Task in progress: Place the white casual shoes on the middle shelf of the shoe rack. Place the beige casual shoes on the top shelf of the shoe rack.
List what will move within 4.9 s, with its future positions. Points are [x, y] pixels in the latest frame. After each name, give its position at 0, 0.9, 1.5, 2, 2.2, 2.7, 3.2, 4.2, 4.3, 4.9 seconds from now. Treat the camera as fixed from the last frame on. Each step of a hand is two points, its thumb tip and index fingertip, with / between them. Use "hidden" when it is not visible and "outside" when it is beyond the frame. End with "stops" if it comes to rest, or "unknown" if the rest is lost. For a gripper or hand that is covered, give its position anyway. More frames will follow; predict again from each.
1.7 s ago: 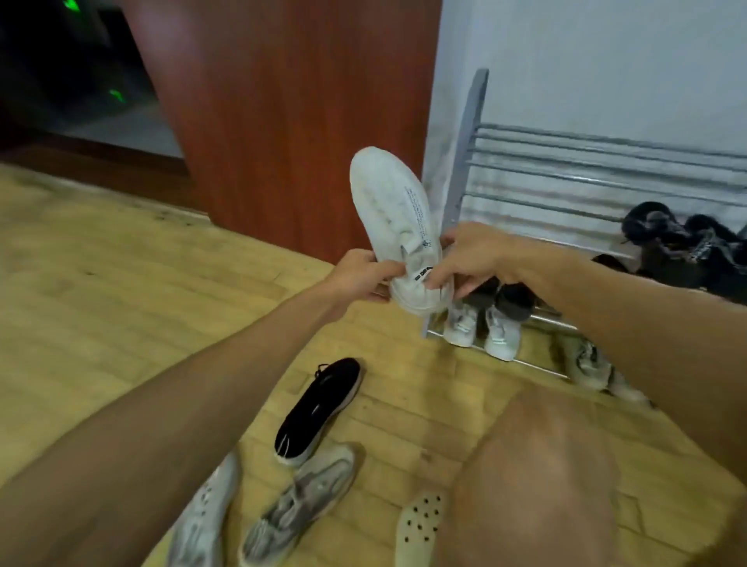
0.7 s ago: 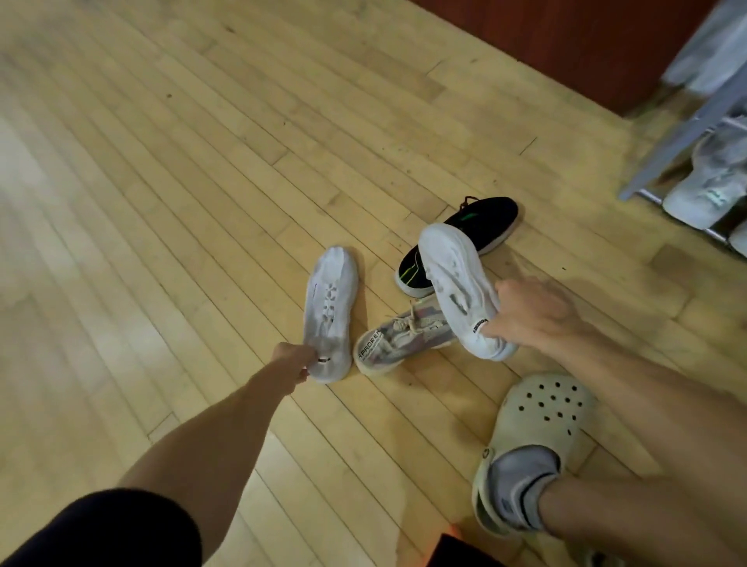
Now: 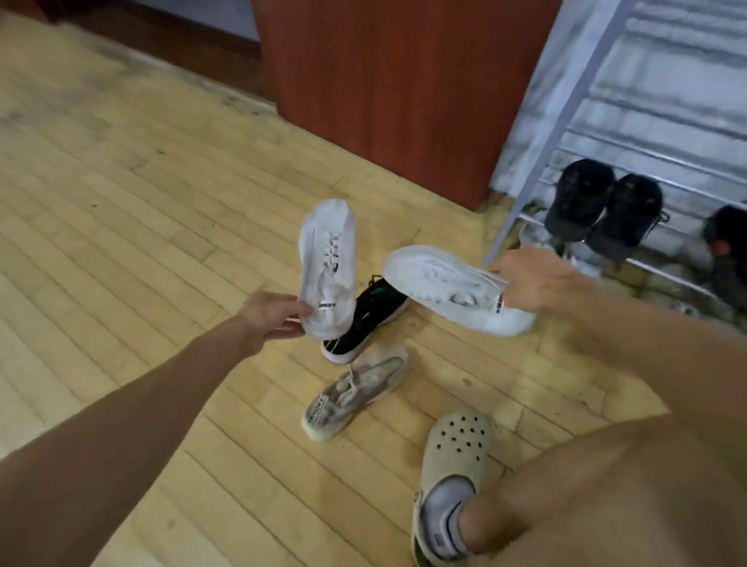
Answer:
white casual shoe: [455, 290] [742, 174] [699, 149] stops
white casual shoe: [328, 269] [688, 123] [658, 122] [646, 129] stops
beige casual shoe: [355, 392] [355, 392] [355, 392] [355, 392] [355, 392] [355, 392] [365, 390] outside outside outside
left hand: [314, 311]/[311, 308] [635, 163]/[622, 162] [636, 137]/[623, 134] [582, 103]/[577, 107] [504, 140]/[504, 141] [347, 368]/[329, 357] [343, 401]/[331, 400] [725, 231]/[708, 221] outside outside
right hand: [509, 292]/[500, 285] outside [734, 154]/[724, 157] [718, 157]/[704, 158] [595, 202]/[582, 212] [443, 332]/[435, 327] [449, 358]/[441, 349] outside outside outside

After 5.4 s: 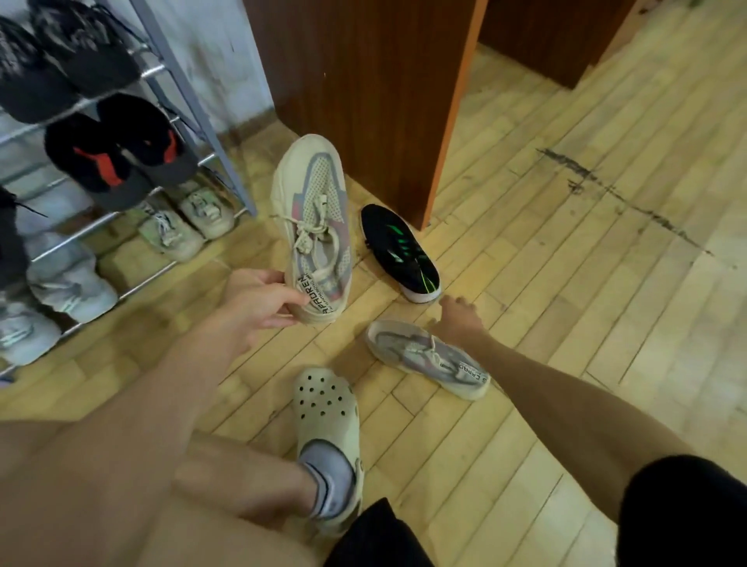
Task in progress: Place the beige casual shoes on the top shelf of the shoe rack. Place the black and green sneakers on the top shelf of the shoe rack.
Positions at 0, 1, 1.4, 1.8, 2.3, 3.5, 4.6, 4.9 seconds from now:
beige casual shoe: [313, 228] [196, 224] outside outside outside outside stops
beige casual shoe: [427, 358] [339, 275] [114, 148] outside outside outside stops
left hand: [310, 304]/[304, 286] [207, 297]/[197, 283] outside outside outside outside outside outside
right hand: [430, 323]/[443, 309] [377, 299]/[382, 298] [176, 192]/[195, 196] outside outside outside [2, 528]/[5, 522] outside

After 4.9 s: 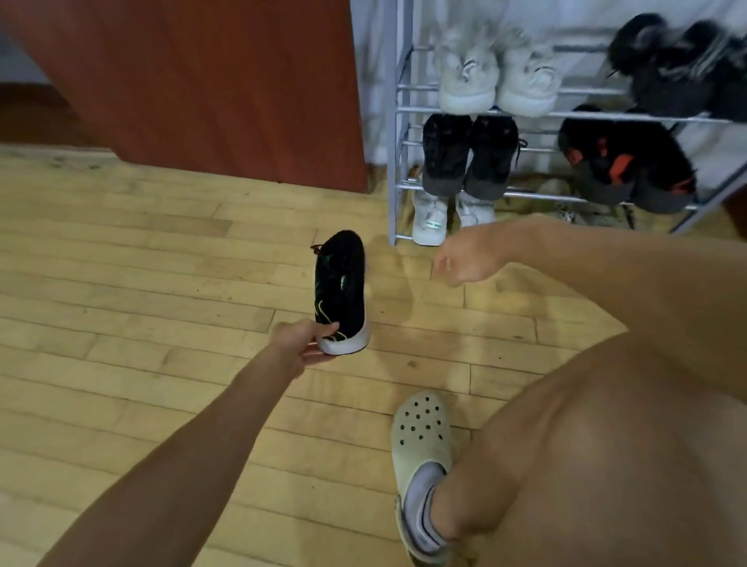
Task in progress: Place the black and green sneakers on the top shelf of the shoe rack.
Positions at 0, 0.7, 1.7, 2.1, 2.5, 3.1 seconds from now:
black and green sneaker: [341, 292] outside outside outside outside outside
left hand: [342, 332]/[334, 332] outside outside outside outside outside
right hand: [444, 281]/[441, 277] outside outside outside outside outside

